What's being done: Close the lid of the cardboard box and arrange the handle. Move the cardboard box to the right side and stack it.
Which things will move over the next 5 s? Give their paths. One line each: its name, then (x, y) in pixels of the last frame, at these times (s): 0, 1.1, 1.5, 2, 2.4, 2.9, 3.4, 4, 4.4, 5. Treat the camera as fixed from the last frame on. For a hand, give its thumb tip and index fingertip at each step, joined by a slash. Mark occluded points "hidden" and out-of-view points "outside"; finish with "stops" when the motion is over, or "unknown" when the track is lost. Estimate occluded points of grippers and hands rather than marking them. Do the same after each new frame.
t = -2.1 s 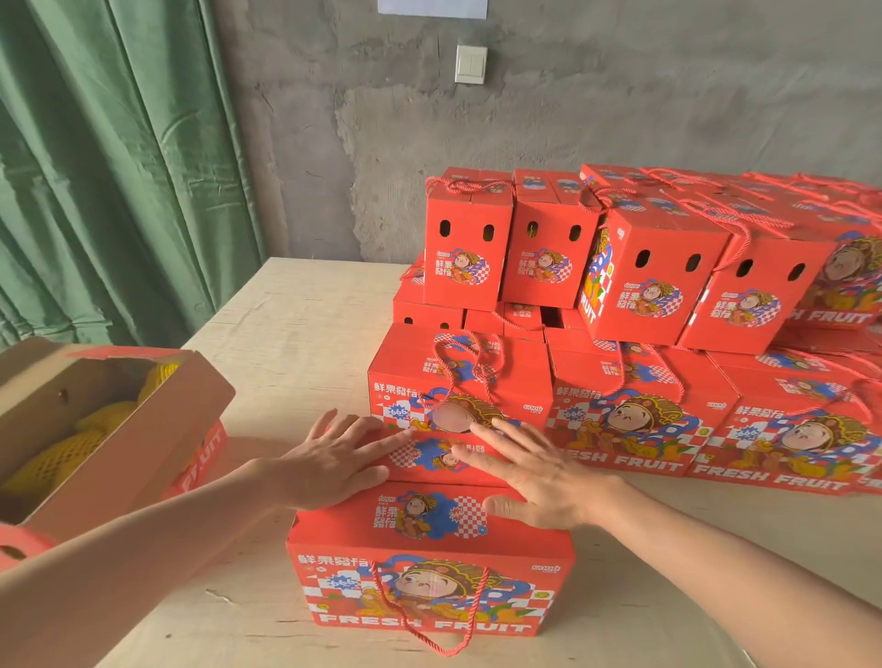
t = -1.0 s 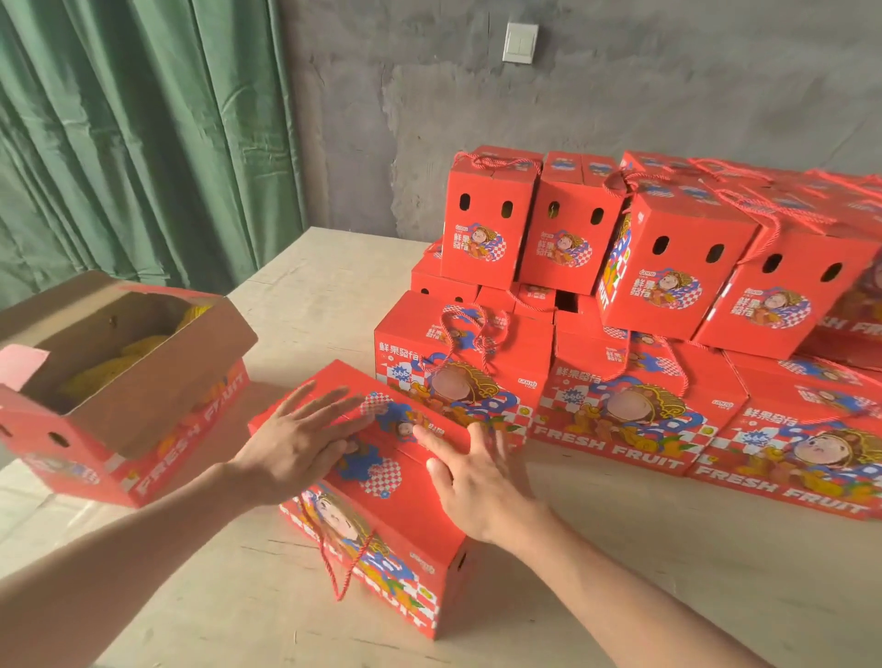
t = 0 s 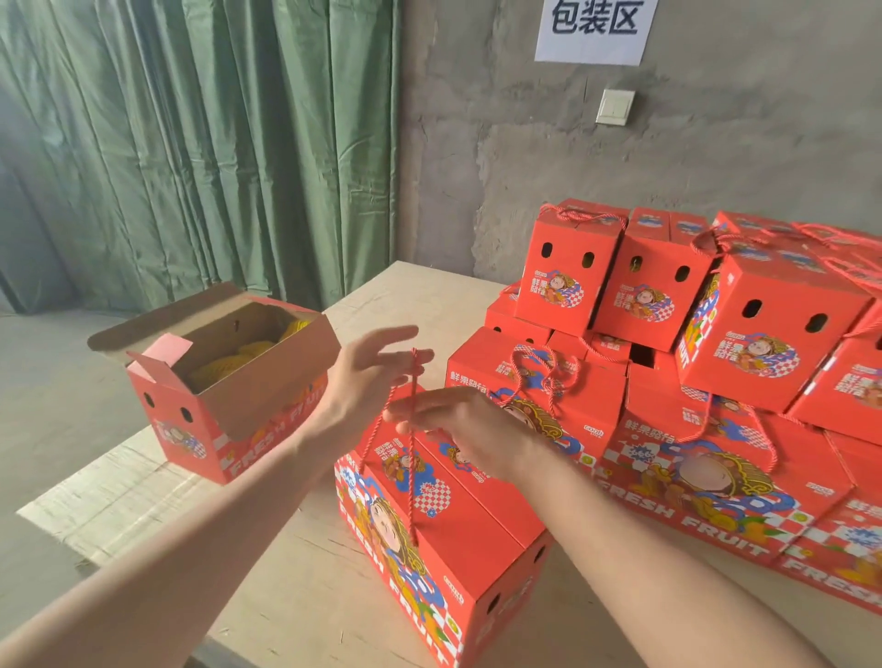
red cardboard fruit box with rope handles: (441, 530) (418, 496) (436, 428) (522, 320) (585, 301) stops
red cardboard fruit box with rope handles: (227, 386) (227, 386) (227, 386) (227, 386) (227, 386) (227, 386) (238, 391) (254, 399) (292, 455) (452, 500)
left hand: (404, 360)/(416, 329) (386, 453)/(369, 450) (403, 385)/(384, 372) (485, 285)/(482, 236) (552, 282)/(561, 228) (516, 291)/(552, 233) (260, 275)/(280, 278) (179, 302)/(196, 307) (272, 311)/(283, 304) (359, 400)/(369, 410)
right hand: (405, 422)/(393, 418) (457, 371)/(428, 339) (440, 242)/(424, 242) (555, 84)/(530, 85) (615, 210)/(622, 174) (627, 303)/(608, 241) (350, 355)/(336, 345) (217, 408)/(241, 408) (336, 430)/(342, 428) (549, 481)/(540, 470)

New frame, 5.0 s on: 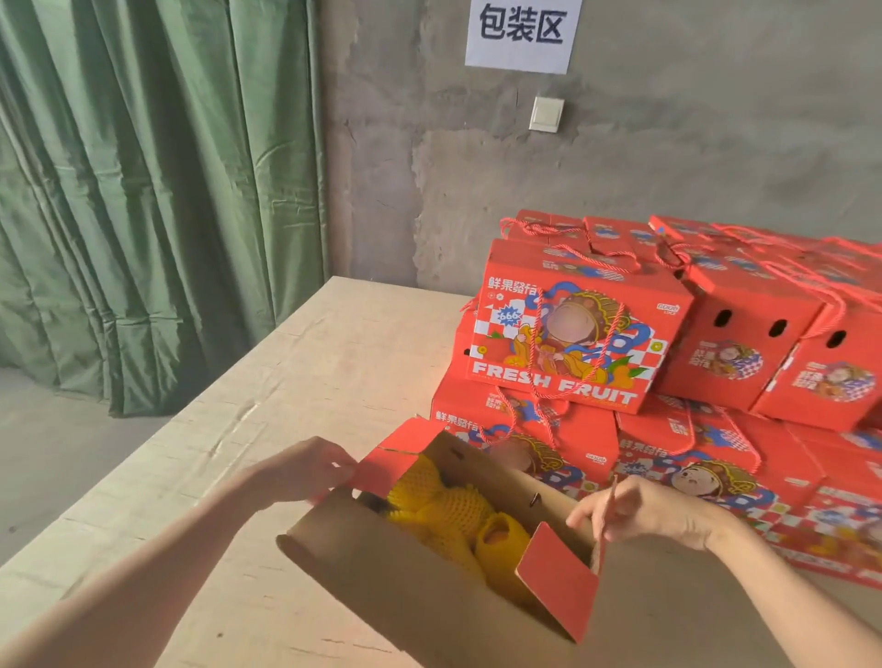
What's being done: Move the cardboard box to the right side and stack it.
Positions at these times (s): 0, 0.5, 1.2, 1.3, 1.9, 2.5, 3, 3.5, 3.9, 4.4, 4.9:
red cardboard fruit box with rope handles: (455, 554) (501, 575) (509, 595) (505, 592) (507, 589) (509, 588) (505, 586) (508, 591) (508, 594) (510, 603) (512, 610)
left hand: (345, 469)/(358, 479) (428, 467)/(425, 432) (413, 488)/(439, 482) (395, 474)/(425, 484) (414, 505)/(420, 522) (416, 492)/(419, 515) (412, 509)/(408, 485) (413, 502)/(413, 471) (416, 508)/(420, 476) (415, 516)/(424, 474) (426, 521)/(408, 435)
right hand: (587, 539)/(579, 531) (646, 571)/(620, 540) (670, 592)/(646, 593) (646, 555)/(637, 551) (642, 541)/(623, 546) (630, 541)/(620, 551) (623, 542)/(628, 520) (612, 547)/(615, 545) (617, 491)/(608, 496) (623, 514)/(616, 510) (630, 529)/(622, 496)

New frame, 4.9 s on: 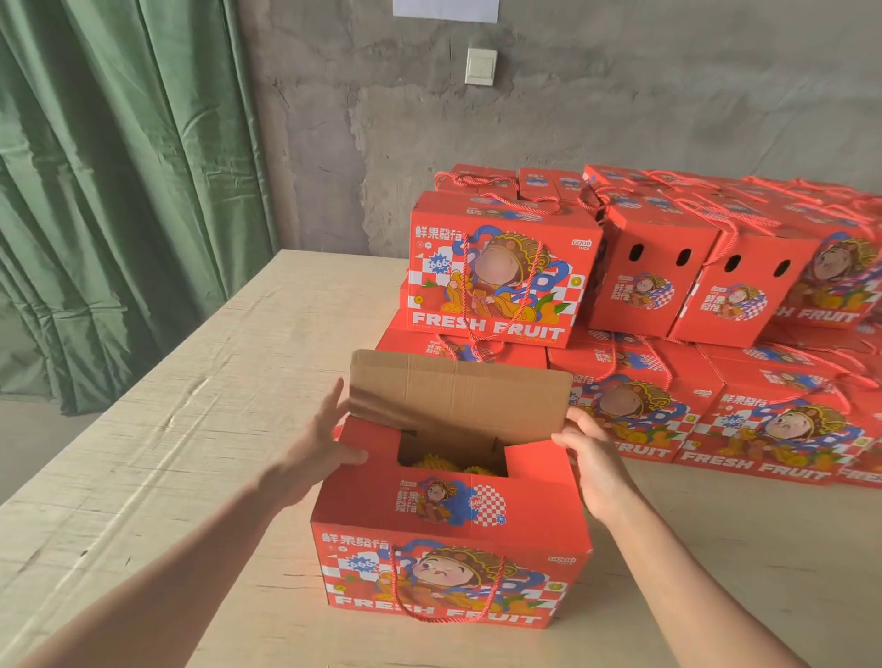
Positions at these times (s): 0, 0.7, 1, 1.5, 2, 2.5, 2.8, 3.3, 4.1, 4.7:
red cardboard fruit box with rope handles: (449, 521) (451, 529) (449, 524) (448, 525) (448, 523) (452, 523) (431, 523) (430, 523) (424, 528) (526, 494)
left hand: (366, 454)/(346, 380) (423, 468)/(397, 419) (429, 465)/(424, 404) (426, 459)/(426, 405) (429, 455)/(439, 410) (421, 482)/(429, 441) (375, 465)/(378, 442) (349, 468)/(316, 477) (359, 437)/(362, 416) (457, 442)/(449, 414)
right hand: (550, 441)/(544, 415) (535, 468)/(523, 440) (533, 471)/(515, 438) (534, 473)/(513, 441) (528, 485)/(506, 442) (524, 468)/(504, 445) (506, 479)/(485, 457) (448, 448)/(436, 422) (414, 392)/(427, 381) (558, 278)/(532, 280)

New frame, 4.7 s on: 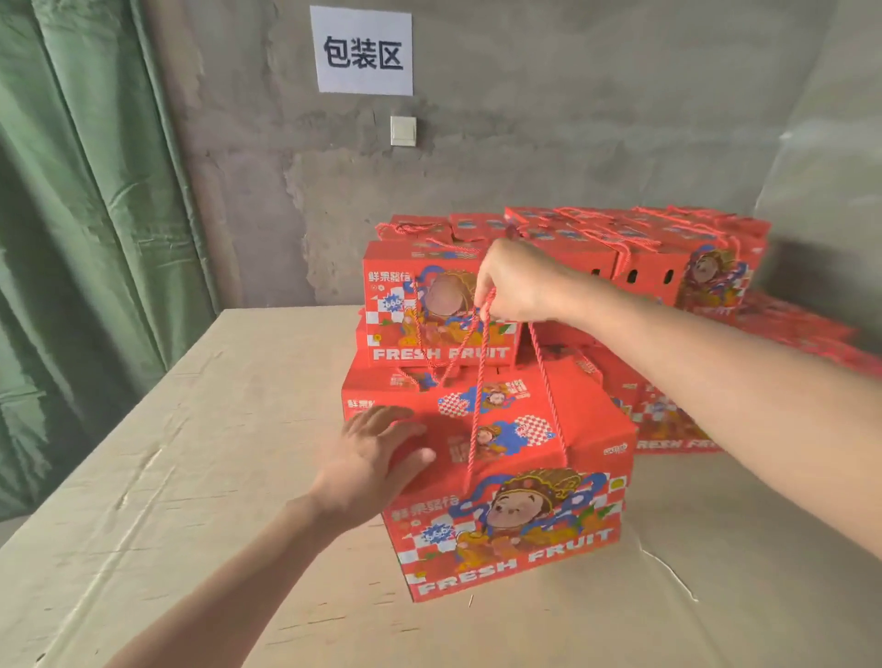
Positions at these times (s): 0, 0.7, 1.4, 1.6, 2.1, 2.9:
red cardboard fruit box with rope handles: (499, 482) (569, 513) (642, 437) (639, 441) (619, 439) (602, 436)
left hand: (436, 445)/(423, 429) (511, 473)/(487, 439) (567, 444)/(543, 396) (592, 443)/(553, 396) (585, 431)/(545, 397) (493, 399)/(499, 371)
right hand: (497, 300)/(477, 304) (572, 375)/(580, 375) (620, 334)/(623, 335) (672, 395)/(641, 342) (661, 445)/(637, 390) (649, 442)/(636, 385)

